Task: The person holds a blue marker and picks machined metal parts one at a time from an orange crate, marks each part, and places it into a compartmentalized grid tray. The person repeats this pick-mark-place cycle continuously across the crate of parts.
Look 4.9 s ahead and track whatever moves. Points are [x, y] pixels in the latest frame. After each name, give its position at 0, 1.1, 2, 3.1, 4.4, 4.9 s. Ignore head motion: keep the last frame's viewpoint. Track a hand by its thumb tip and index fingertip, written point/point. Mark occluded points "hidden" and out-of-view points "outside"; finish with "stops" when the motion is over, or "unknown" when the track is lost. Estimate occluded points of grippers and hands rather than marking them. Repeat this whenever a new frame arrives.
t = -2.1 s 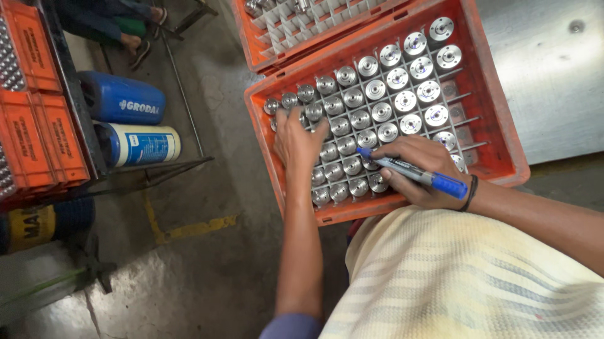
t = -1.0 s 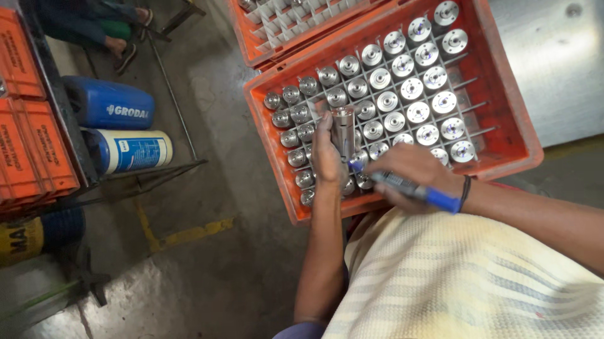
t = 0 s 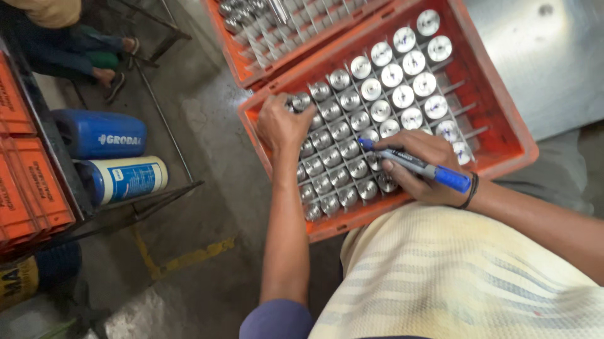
blue marker: [415, 165] [400, 169] [380, 192] [396, 165] [393, 171] [384, 183]
machined metal cylinder: [299, 102] [302, 114] [326, 139] [286, 112] stops
machined metal cylinder: hidden hidden hidden [271, 135] [305, 148] [305, 148]
machined metal cylinder: [286, 154] [286, 154] [286, 154] hidden [290, 155] [321, 142]
left hand: [309, 107]/[289, 100] [316, 122]/[286, 105] [304, 128]/[316, 116] [290, 126]/[274, 119] [312, 160]/[290, 152] [301, 128]/[324, 123]
right hand: [386, 162]/[381, 148] [372, 168]/[364, 153] [360, 184]/[349, 171] [366, 166]/[357, 148] [365, 173]/[357, 158] [358, 182]/[348, 168]

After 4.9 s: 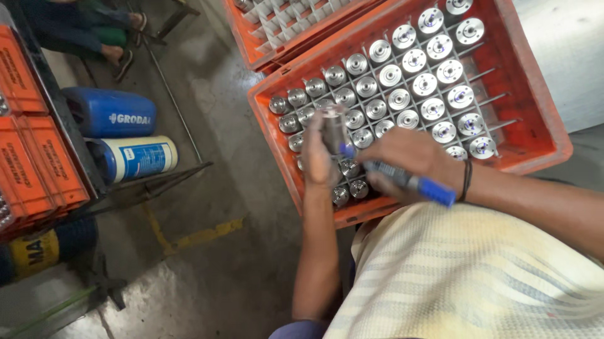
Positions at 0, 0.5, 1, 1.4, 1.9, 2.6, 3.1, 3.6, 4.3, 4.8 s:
blue marker: [400, 176] [406, 175] [414, 165] [417, 160] [407, 174] [410, 166] [399, 177] [401, 182] [410, 158] [423, 154]
machined metal cylinder: [334, 130] [336, 142] [296, 143] stops
machined metal cylinder: [289, 123] [289, 123] [289, 123] [270, 126] [338, 139] [287, 123] stops
machined metal cylinder: [278, 105] [278, 105] [278, 105] [278, 105] [278, 105] [278, 105] [271, 123] [339, 136] [278, 101] [280, 101]
left hand: [312, 114]/[338, 109] [326, 130]/[333, 116] [309, 141]/[293, 129] [275, 130]/[263, 113] [320, 119]/[334, 114] [290, 121]/[273, 108] [247, 123]/[265, 101] [335, 120]/[336, 113] [287, 105]/[278, 97] [325, 150]/[313, 128]
right hand: [372, 174]/[362, 160] [376, 179]/[368, 171] [382, 166]/[375, 150] [383, 163]/[375, 146] [376, 182]/[366, 168] [378, 167]/[368, 151] [373, 175]/[363, 162] [376, 179]/[366, 165] [382, 158]/[374, 142] [394, 156]/[385, 140]

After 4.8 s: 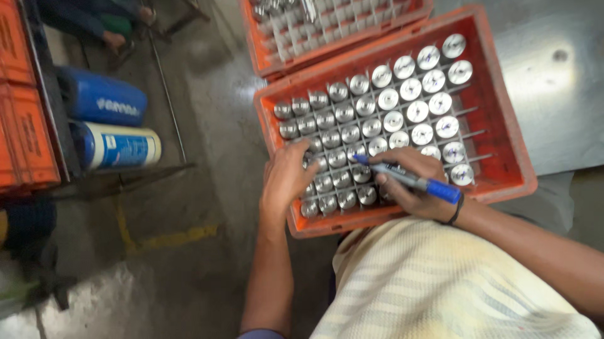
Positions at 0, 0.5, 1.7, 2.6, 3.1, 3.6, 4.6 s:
blue marker: [408, 177] [429, 183] [388, 232] [546, 154] [517, 141] [507, 120] [471, 184]
machined metal cylinder: [310, 209] [311, 207] [320, 197] [312, 209] stops
left hand: [317, 163]/[309, 141] [319, 219]/[304, 206] [309, 181]/[319, 168] [369, 187]/[352, 176] [376, 176]/[349, 159] [372, 171]/[342, 150] [355, 129]/[373, 113]
right hand: [381, 176]/[375, 159] [396, 178]/[392, 163] [361, 227]/[354, 216] [506, 141]/[499, 127] [483, 142]/[471, 131] [475, 124]/[465, 112] [450, 175]/[435, 165]

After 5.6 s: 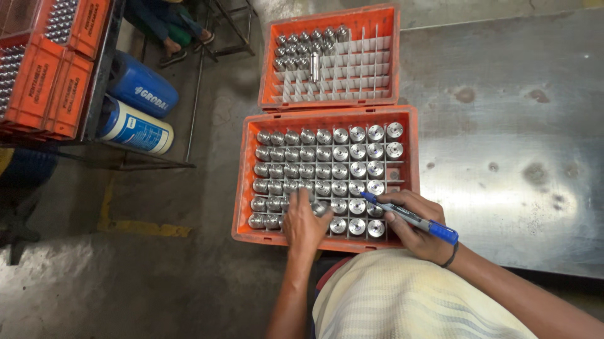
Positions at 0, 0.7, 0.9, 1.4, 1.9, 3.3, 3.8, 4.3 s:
blue marker: [411, 217] [416, 206] [396, 228] [406, 225] [422, 218] [424, 223] [421, 222] [397, 241]
machined metal cylinder: hidden [320, 187] [340, 189] [346, 197] [340, 207] hidden hidden hidden
machined metal cylinder: hidden hidden hidden [358, 227] [358, 227] [358, 227] [356, 226] [354, 194]
left hand: [329, 209]/[311, 197] [307, 183]/[310, 166] [326, 170]/[340, 168] [346, 180]/[347, 170] [358, 218]/[345, 198] [353, 214]/[348, 197] [357, 237]/[345, 221] [339, 170]/[358, 172]
right hand: [387, 213]/[381, 198] [393, 203]/[387, 192] [379, 223]/[370, 211] [381, 227]/[374, 216] [399, 212]/[394, 199] [400, 215]/[395, 203] [399, 216]/[394, 202] [384, 229]/[376, 217]

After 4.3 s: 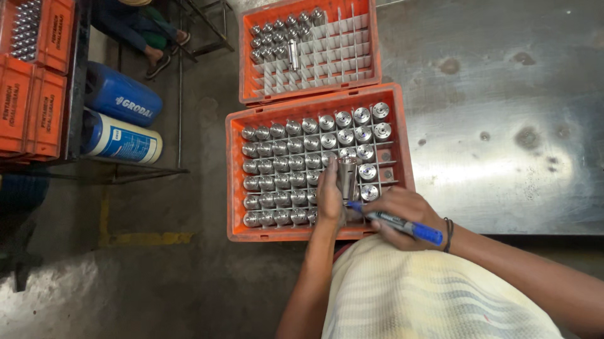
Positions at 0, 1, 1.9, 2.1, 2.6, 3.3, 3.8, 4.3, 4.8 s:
blue marker: [394, 221] [414, 203] [391, 215] [390, 218] [398, 203] [383, 209] [402, 190] [428, 182] [428, 187]
machined metal cylinder: [346, 179] [353, 216] hidden hidden hidden hidden hidden hidden hidden
machined metal cylinder: hidden [334, 216] [330, 192] [330, 193] [341, 202] [341, 202] [341, 202] [343, 194] hidden
machined metal cylinder: hidden hidden hidden hidden [315, 215] [327, 187] [312, 218] hidden hidden
left hand: [329, 157]/[348, 157] [340, 220]/[327, 209] [330, 172]/[329, 161] [337, 183]/[337, 178] [320, 226]/[306, 215] [319, 167]/[315, 161] [318, 225]/[315, 214] [354, 195]/[339, 193] [375, 226]/[358, 211]
right hand: [380, 211]/[371, 200] [390, 199]/[384, 188] [365, 219]/[359, 210] [367, 219]/[360, 209] [376, 204]/[369, 191] [358, 213]/[351, 201] [374, 186]/[366, 178] [404, 177]/[398, 166] [405, 182]/[398, 172]

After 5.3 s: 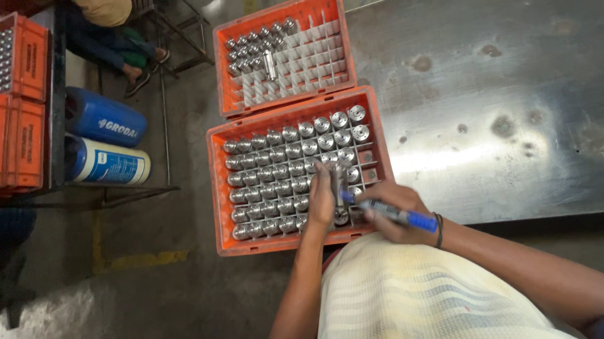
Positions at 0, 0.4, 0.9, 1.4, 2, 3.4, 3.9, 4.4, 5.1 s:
blue marker: [389, 211] [401, 204] [429, 187] [416, 184] [391, 212] hidden hidden hidden [386, 213]
machined metal cylinder: [338, 186] [338, 184] [346, 213] [352, 214] [359, 214] stops
machined metal cylinder: hidden hidden [353, 196] [355, 193] [342, 172] [344, 195] [353, 195] [353, 195] hidden
machined metal cylinder: hidden hidden hidden hidden hidden hidden [329, 196] [320, 184] [336, 186]
left hand: [316, 161]/[344, 163] [339, 161]/[341, 159] [359, 218]/[346, 213] [365, 201]/[348, 181] [327, 155]/[343, 153] [349, 193]/[338, 184] [336, 193]/[327, 183] [331, 187]/[317, 176] [327, 166]/[344, 164]
right hand: [368, 210]/[361, 200] [377, 206]/[370, 197] [405, 179]/[397, 171] [395, 179]/[386, 172] [372, 210]/[366, 201] unknown

